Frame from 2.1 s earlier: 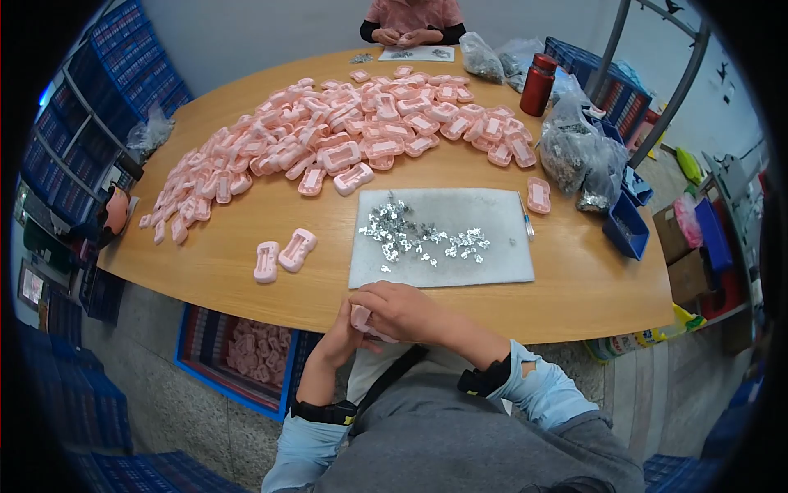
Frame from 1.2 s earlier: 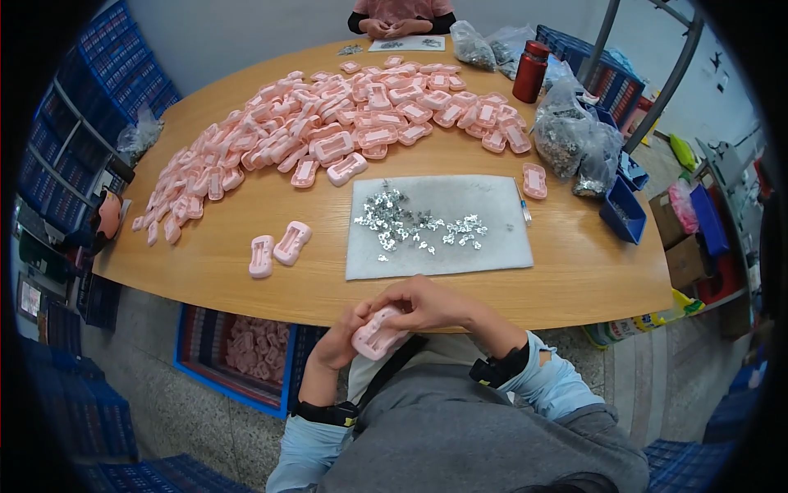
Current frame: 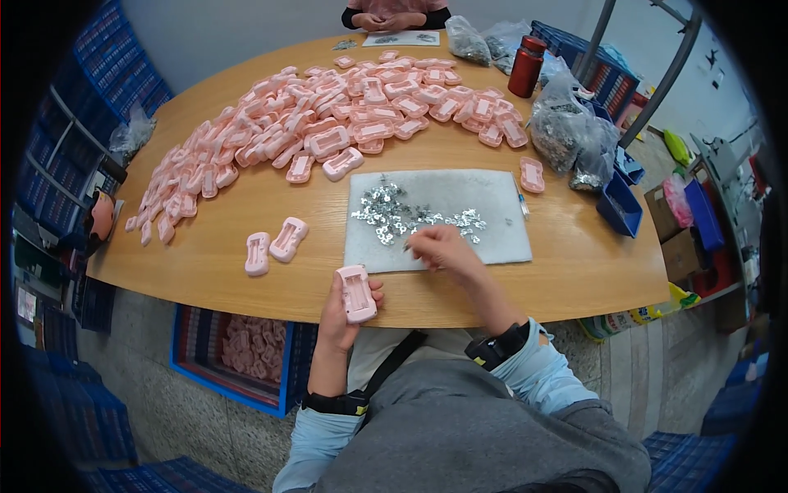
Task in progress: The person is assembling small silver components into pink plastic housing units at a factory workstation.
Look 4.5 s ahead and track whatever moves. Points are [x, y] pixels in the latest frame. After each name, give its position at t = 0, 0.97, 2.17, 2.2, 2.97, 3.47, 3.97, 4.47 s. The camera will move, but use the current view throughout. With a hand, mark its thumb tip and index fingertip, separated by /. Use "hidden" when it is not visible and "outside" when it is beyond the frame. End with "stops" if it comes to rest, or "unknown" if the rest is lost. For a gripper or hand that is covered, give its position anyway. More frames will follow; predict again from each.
pink plastic housing: [356, 293] [353, 295] [365, 295] [366, 295] stops
left hand: [332, 273]/[363, 270] [326, 275]/[362, 271] [343, 273]/[374, 271] [343, 272]/[374, 271] [343, 273]/[374, 272] [348, 275]/[368, 271] stops
right hand: [416, 239]/[415, 246] [425, 247]/[433, 244] [372, 279]/[372, 273] [372, 279]/[372, 273] [386, 291]/[372, 278] [374, 283]/[375, 276] [378, 281]/[382, 275] [379, 281]/[382, 273]

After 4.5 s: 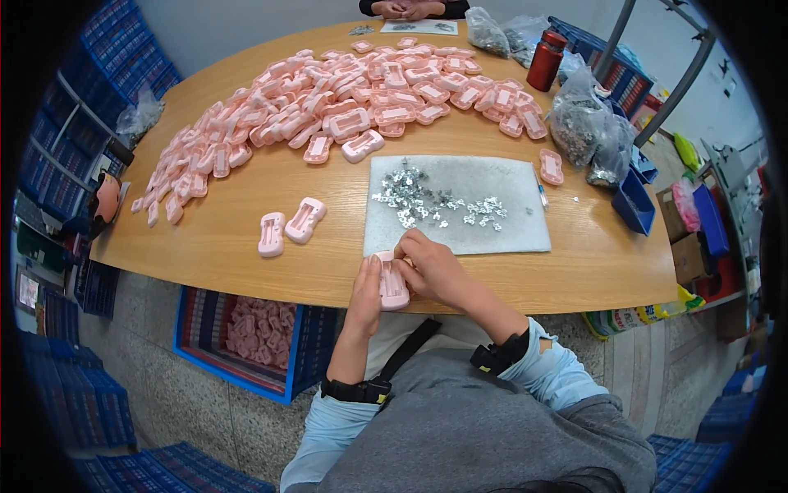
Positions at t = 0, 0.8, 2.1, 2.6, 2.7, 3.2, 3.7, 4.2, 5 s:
right hand: [400, 264]/[403, 257] [400, 267]/[398, 260] [395, 269]/[398, 254] [396, 268]/[395, 253] [396, 267]/[394, 254] [396, 269]/[396, 256] [395, 267]/[394, 255] [396, 268]/[395, 255] [459, 220]/[457, 214]

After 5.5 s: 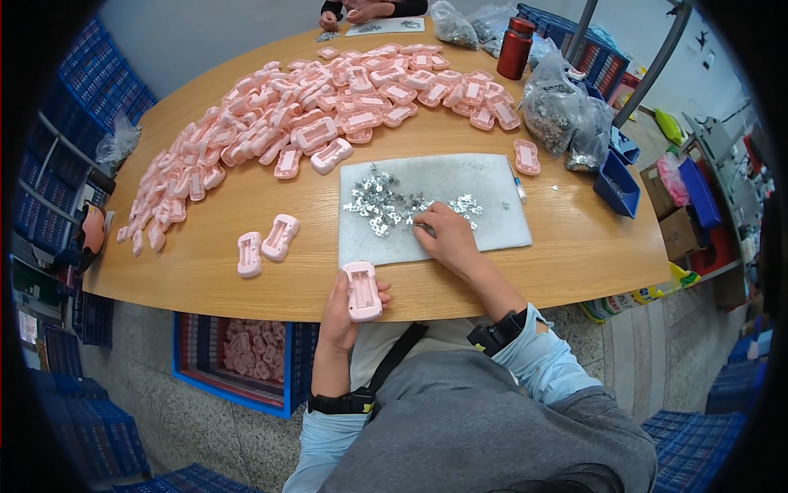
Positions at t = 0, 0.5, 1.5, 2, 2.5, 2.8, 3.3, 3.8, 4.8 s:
right hand: [419, 229]/[418, 224] [411, 223]/[415, 219] [370, 286]/[347, 261] [368, 289]/[347, 265] [368, 281]/[361, 268] [371, 284]/[366, 268] [368, 282]/[361, 271] stops

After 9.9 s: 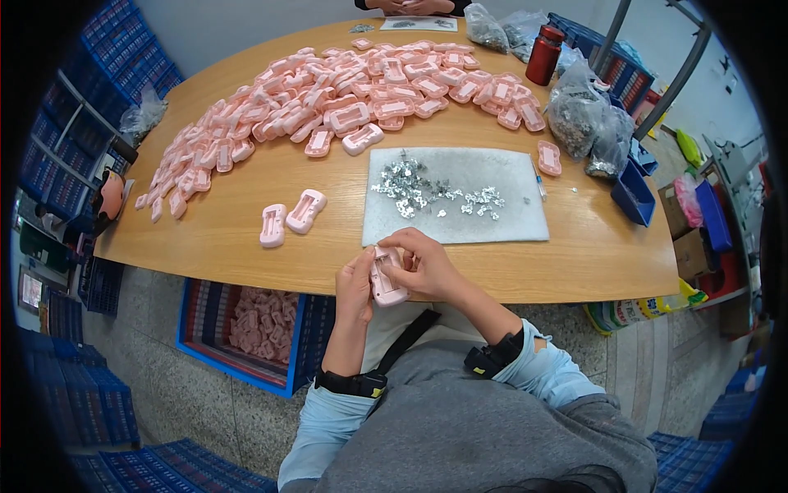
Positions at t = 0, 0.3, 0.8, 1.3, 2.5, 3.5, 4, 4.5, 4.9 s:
pink plastic housing: [305, 211] [305, 211] [305, 211] [305, 211] [306, 215] [304, 240] stops
pink plastic housing: hidden hidden hidden hidden hidden hidden hidden [160, 219] [169, 200]
left hand: [368, 249]/[382, 251] [369, 248]/[382, 254] [371, 250]/[384, 255] [360, 250]/[376, 252] [327, 236]/[305, 209] [215, 218]/[177, 215] [205, 206]/[178, 203] [157, 225]/[168, 215] [162, 208]/[176, 190]
right hand: [389, 269]/[383, 251] [392, 277]/[387, 262] [446, 237]/[449, 232] [586, 307]/[586, 307] [501, 271]/[505, 276] [403, 312]/[371, 278] stops

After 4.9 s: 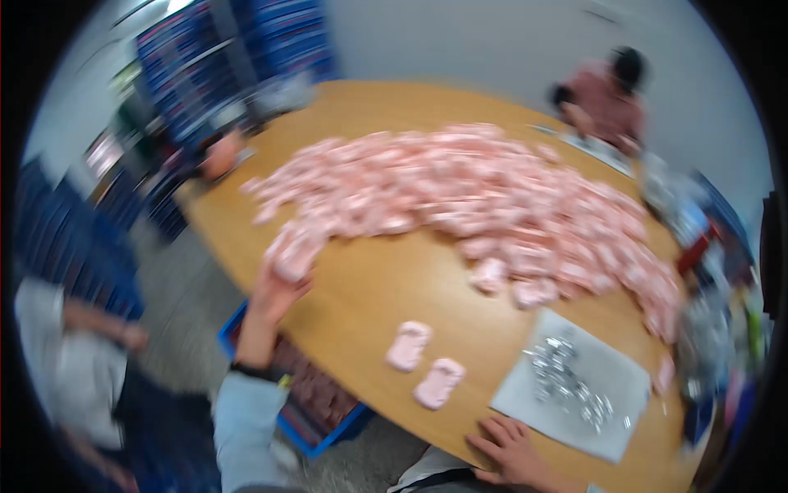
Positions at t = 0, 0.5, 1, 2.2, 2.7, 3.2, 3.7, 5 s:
pink plastic housing: [299, 253] hidden hidden hidden hidden [425, 312] [425, 312] [416, 297]
pink plastic housing: [283, 244] hidden hidden hidden hidden [373, 268] [386, 313] [462, 315]
left hand: [271, 250]/[294, 235] [478, 231]/[486, 217] [528, 283]/[535, 266] [552, 338]/[556, 333] [471, 280]/[477, 261] [354, 274]/[381, 283] [383, 343]/[393, 324] [414, 298]/[401, 276]
right hand: [477, 473]/[471, 439] [449, 465]/[446, 430] [444, 448]/[442, 416] [436, 444]/[435, 409] [449, 456]/[445, 426] [462, 465]/[455, 432] [468, 464]/[461, 431] [467, 464]/[463, 430]

